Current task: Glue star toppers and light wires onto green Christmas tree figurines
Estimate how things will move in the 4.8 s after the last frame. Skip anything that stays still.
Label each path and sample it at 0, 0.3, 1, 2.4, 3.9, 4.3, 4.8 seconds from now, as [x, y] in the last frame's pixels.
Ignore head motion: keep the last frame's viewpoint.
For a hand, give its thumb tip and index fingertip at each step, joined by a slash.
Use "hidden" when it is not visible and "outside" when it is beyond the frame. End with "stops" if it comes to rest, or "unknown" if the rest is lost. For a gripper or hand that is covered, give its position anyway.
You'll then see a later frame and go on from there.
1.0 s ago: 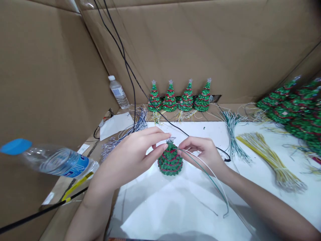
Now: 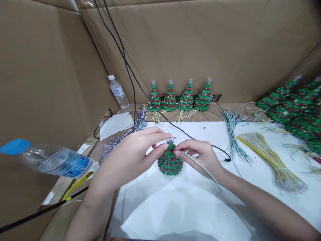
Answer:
green and white light wire: [206, 171] [206, 175] [204, 167] [218, 164] [204, 163] [190, 160] [179, 161]
left hand: [166, 145]/[173, 141] [165, 145]/[173, 141] [166, 145]/[173, 140] [168, 139]/[172, 141] [170, 140]/[170, 143] [172, 143]/[175, 143] [175, 145]/[178, 143]
right hand: [176, 153]/[175, 154] [176, 152]/[176, 154] [178, 154]/[177, 151] [182, 154]/[179, 153] [187, 162]/[189, 160] [184, 161]/[183, 156] [199, 197]/[196, 206]

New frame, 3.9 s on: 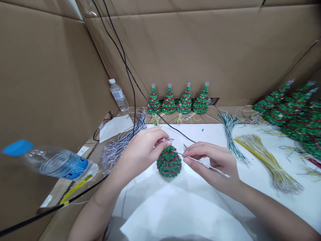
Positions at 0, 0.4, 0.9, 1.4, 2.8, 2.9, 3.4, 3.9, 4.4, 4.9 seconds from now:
green and white light wire: [201, 163] [187, 160] [177, 161] [183, 164] [144, 189] [145, 188] [143, 189] [142, 190] [141, 191] [145, 186]
left hand: [169, 142]/[169, 145] [170, 144]/[173, 144] [173, 146]/[176, 144] [173, 142]/[176, 142] [173, 147]/[177, 146] [173, 146]/[177, 146] [172, 148]/[176, 147] [172, 147]/[176, 148] [170, 146]/[173, 148] [164, 141]/[167, 144]
right hand: [185, 162]/[187, 161] [181, 161]/[181, 156] [195, 195]/[192, 203] [205, 181]/[196, 189] [179, 156]/[178, 157] [179, 157]/[178, 158] [174, 161]/[180, 159] [173, 156]/[179, 157] [171, 158]/[176, 157] [190, 103]/[190, 105]

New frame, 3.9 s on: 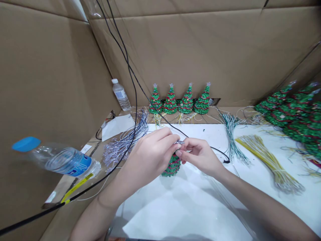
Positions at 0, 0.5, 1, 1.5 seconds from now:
green Christmas tree figurine with star: [172, 164] [170, 161] [168, 158] [167, 155]
green and white light wire: [145, 186] [144, 187] [148, 182] [148, 177]
left hand: [174, 145]/[178, 146] [172, 144]/[175, 146] [167, 139]/[168, 143] [164, 139]/[166, 143]
right hand: [175, 154]/[181, 155] [172, 156]/[178, 156] [191, 103]/[192, 105] [187, 97]/[189, 97]

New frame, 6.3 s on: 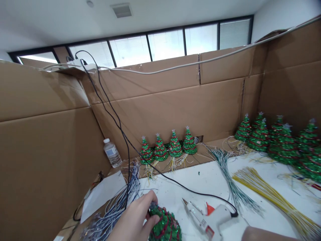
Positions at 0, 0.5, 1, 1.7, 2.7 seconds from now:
green Christmas tree figurine with star: [165, 225] [165, 227] [165, 228] [165, 237] [166, 240]
white hot glue gun: [208, 223] [208, 223] [208, 223] [209, 225] [213, 203]
left hand: [151, 218]/[154, 214] [151, 217]/[155, 213] [151, 217]/[155, 213] [153, 216]/[156, 213] [158, 217]/[160, 206]

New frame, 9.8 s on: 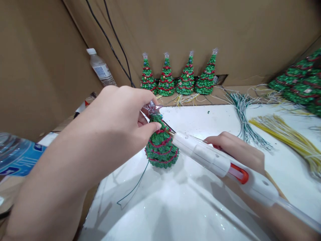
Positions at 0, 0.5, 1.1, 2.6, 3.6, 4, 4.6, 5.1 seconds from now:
green Christmas tree figurine with star: hidden hidden [159, 146] [146, 151] [150, 152] [150, 150] [153, 144] [153, 147]
green and white light wire: hidden hidden [127, 193] [101, 211] [107, 207] [108, 209] [108, 210] [108, 215]
white hot glue gun: [226, 167] [223, 168] [220, 162] [229, 164] [246, 168] [239, 165] [212, 134] [203, 141]
right hand: [212, 152]/[204, 150] [212, 152]/[205, 148] [213, 152]/[208, 149] [208, 158]/[206, 154] [220, 157]/[215, 158] [220, 158]/[214, 158] [221, 136]/[216, 129] [223, 144]/[206, 129]

